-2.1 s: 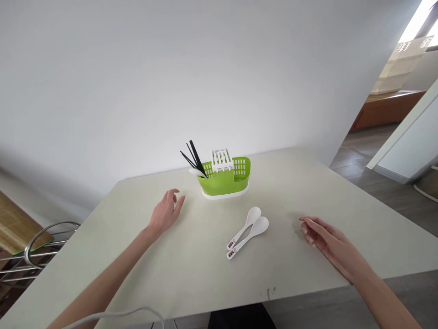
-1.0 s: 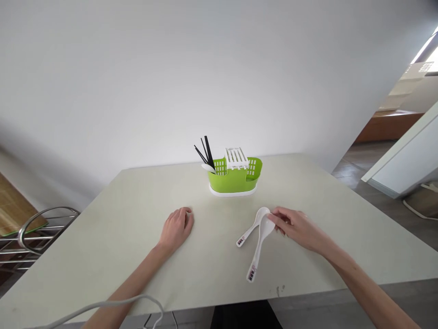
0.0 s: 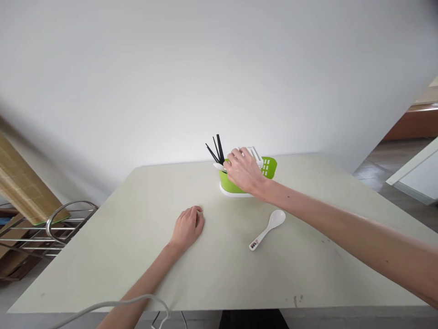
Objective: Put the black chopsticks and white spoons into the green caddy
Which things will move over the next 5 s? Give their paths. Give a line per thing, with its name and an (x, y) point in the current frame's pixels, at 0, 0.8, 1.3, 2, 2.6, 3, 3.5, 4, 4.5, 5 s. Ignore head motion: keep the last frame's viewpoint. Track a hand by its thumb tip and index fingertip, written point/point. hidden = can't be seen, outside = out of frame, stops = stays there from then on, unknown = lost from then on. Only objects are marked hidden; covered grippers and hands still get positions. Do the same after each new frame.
white spoon: (270, 227) (270, 227) (258, 202) (231, 171) (232, 173) (237, 171) stops
right hand: (233, 166)/(230, 169) (282, 208)/(282, 206) (275, 188)/(277, 194) (246, 163)/(239, 170) (239, 171)/(235, 174) (261, 182)/(252, 178) (264, 194)/(264, 192) (272, 209)/(270, 209) (266, 194)/(263, 178) (263, 198)/(260, 179)

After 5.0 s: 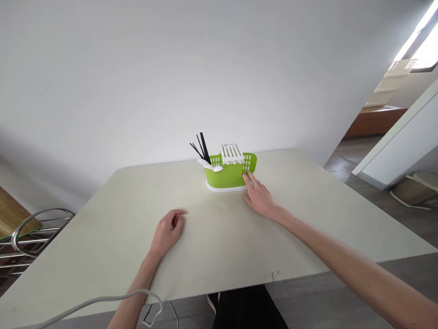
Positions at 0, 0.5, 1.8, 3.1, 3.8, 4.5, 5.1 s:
right hand: (246, 192)/(242, 175) (244, 192)/(242, 173) (245, 191)/(245, 172) (250, 188)/(247, 172) (251, 186)/(250, 170) stops

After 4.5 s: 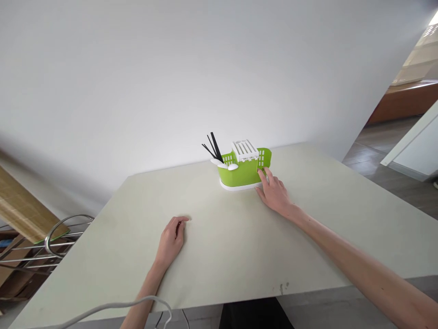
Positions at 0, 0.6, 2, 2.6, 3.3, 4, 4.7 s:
bunch of black chopsticks: (216, 151) (216, 151) (216, 151) (216, 151) (216, 151) (216, 151) (223, 144)
left hand: (183, 223)/(188, 221) (183, 222)/(188, 221) (185, 223)/(189, 222) (185, 224)/(189, 223) (185, 224)/(189, 223) (188, 213)/(188, 214) (218, 139)/(213, 148)

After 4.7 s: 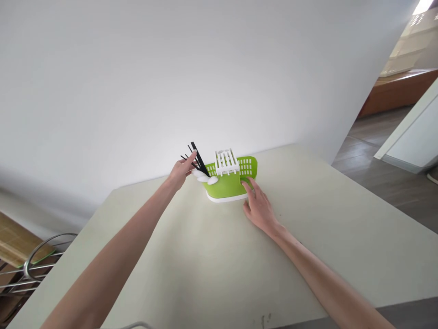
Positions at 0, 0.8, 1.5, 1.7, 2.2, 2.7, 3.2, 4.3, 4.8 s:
bunch of black chopsticks: (198, 162) (182, 152) (100, 270) (101, 280) (106, 288) stops
white spoon: (203, 178) (203, 178) (203, 178) (203, 178) (203, 178) (203, 178) (203, 178) (203, 165) (144, 240)
white spoon: (213, 180) (213, 180) (213, 180) (213, 180) (213, 180) (213, 180) (213, 180) (201, 171) (120, 261)
white spoon: (197, 173) (197, 173) (197, 173) (197, 173) (197, 173) (197, 173) (197, 173) (203, 161) (153, 229)
left hand: (199, 152)/(196, 160) (162, 126)/(169, 141) (127, 224)/(114, 230) (131, 233)/(123, 239) (134, 233)/(129, 226) (170, 190)/(169, 181) (170, 210)/(163, 199) (190, 144)/(189, 152) (151, 211)/(144, 219)

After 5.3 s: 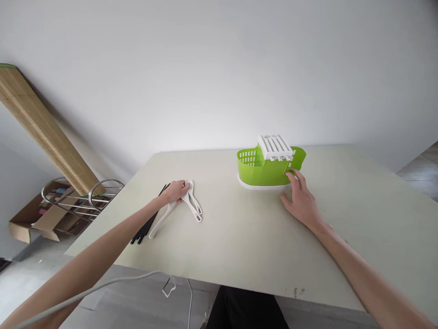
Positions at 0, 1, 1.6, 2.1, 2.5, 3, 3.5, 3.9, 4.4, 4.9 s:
green utensil caddy: (269, 167) (269, 167) (269, 167) (256, 170) (220, 167) (186, 164) (185, 159) stops
white spoon: (190, 202) (188, 202) (183, 195) (174, 208) stops
white spoon: (165, 215) (174, 202) (176, 192) (166, 207) stops
white spoon: (194, 196) (192, 194) (193, 192) (184, 201) stops
left hand: (191, 186)/(185, 191) (183, 206)/(174, 198) (185, 206)/(181, 193) (197, 230)/(194, 206) (199, 236)/(197, 212) (192, 232)/(194, 215) (191, 229)/(193, 217) (190, 229)/(191, 219) (188, 232)/(190, 223) (186, 234)/(187, 223)
right hand: (284, 192)/(284, 172) (285, 193)/(285, 171) (285, 193)/(284, 171) (276, 193)/(271, 177) (235, 185)/(230, 173) (199, 180)/(193, 168) (243, 204)/(235, 185) (274, 218)/(271, 201) (287, 221)/(289, 205) (288, 221)/(289, 206)

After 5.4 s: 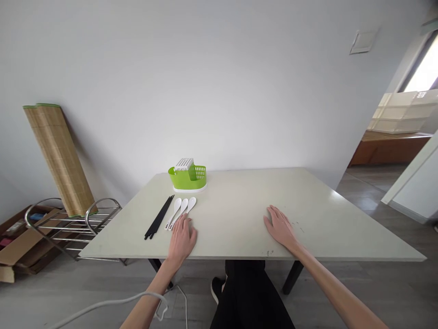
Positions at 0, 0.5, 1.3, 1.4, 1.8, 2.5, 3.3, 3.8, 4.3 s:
bunch of black chopsticks: (159, 218) (159, 218) (159, 218) (159, 218) (159, 218) (160, 215) (193, 202) (221, 205) (225, 209)
left hand: (192, 228)/(193, 221) (193, 229)/(194, 220) (189, 170)/(183, 162) (184, 167)/(178, 161) (176, 186)/(171, 181) (156, 226)/(154, 223) (185, 214)/(184, 216) (218, 215)/(216, 214) (227, 218)/(220, 216)

